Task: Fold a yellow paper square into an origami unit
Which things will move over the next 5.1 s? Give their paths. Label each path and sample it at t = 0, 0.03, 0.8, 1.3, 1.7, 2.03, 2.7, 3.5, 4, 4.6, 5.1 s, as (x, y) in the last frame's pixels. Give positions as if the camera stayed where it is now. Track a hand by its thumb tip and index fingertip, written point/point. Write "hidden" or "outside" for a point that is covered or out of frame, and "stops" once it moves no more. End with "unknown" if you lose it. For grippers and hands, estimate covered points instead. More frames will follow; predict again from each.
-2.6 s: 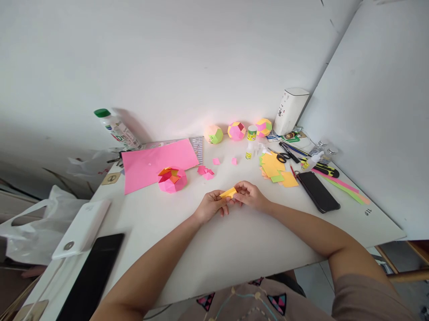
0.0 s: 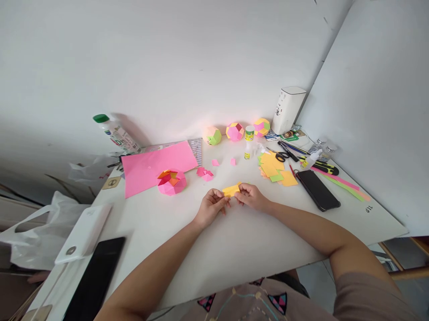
yellow paper square: (231, 191) (231, 191) (234, 193) (230, 195) (230, 201) stops
left hand: (229, 198)/(220, 197) (229, 198)/(221, 197) (231, 201)/(228, 201) (226, 196)/(221, 195) (230, 205)/(234, 193) (229, 203)/(234, 194) (230, 202)/(232, 195) (230, 202)/(234, 197) (230, 202)/(235, 199) stops

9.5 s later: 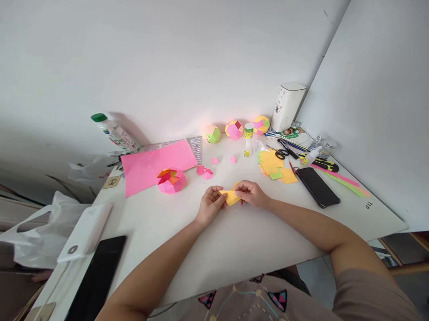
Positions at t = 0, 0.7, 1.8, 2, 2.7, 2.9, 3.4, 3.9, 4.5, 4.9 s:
left hand: (228, 194)/(222, 190) (228, 196)/(222, 192) (229, 199)/(228, 191) (229, 199)/(229, 190) (230, 198)/(234, 194) (230, 199)/(234, 196) (230, 200)/(234, 198) (230, 199)/(233, 198) stops

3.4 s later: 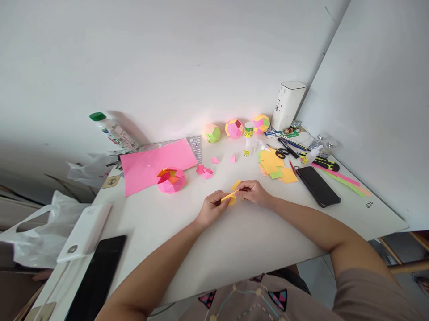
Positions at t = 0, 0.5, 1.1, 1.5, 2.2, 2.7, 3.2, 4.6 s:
yellow paper square: (231, 195) (230, 196) (230, 199) (230, 199) (231, 201) (231, 201) (232, 204) (231, 199)
left hand: (230, 199)/(234, 197) (230, 199)/(233, 197) (231, 199)/(232, 198) (230, 198)/(230, 198) (229, 197)/(229, 199) (229, 196)/(229, 199) (231, 198)/(229, 199) (226, 195)/(224, 199)

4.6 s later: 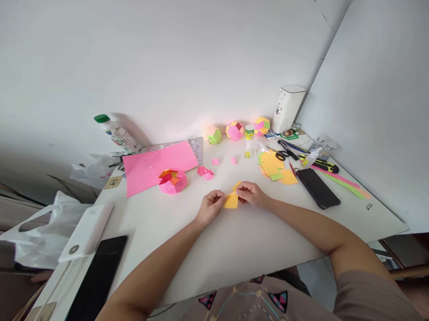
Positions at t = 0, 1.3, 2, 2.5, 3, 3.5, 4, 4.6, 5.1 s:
left hand: (227, 196)/(224, 200) (233, 202)/(234, 195) (233, 201)/(230, 204) (236, 205)/(234, 204) (232, 199)/(232, 201) (230, 198)/(227, 201) (226, 198)/(222, 197) (231, 200)/(232, 191) (231, 199)/(233, 194)
right hand: (236, 192)/(238, 194) (234, 199)/(237, 201) stops

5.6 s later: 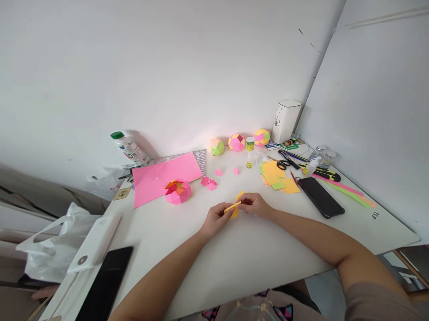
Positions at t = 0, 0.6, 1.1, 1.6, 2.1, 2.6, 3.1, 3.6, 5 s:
left hand: (233, 209)/(236, 208) (234, 210)/(236, 212) (234, 210)/(235, 211) (235, 210)/(236, 211) (235, 210)/(234, 212) (234, 209)/(234, 212) (234, 209)/(233, 212) (231, 210)/(228, 212) (232, 211)/(230, 211)

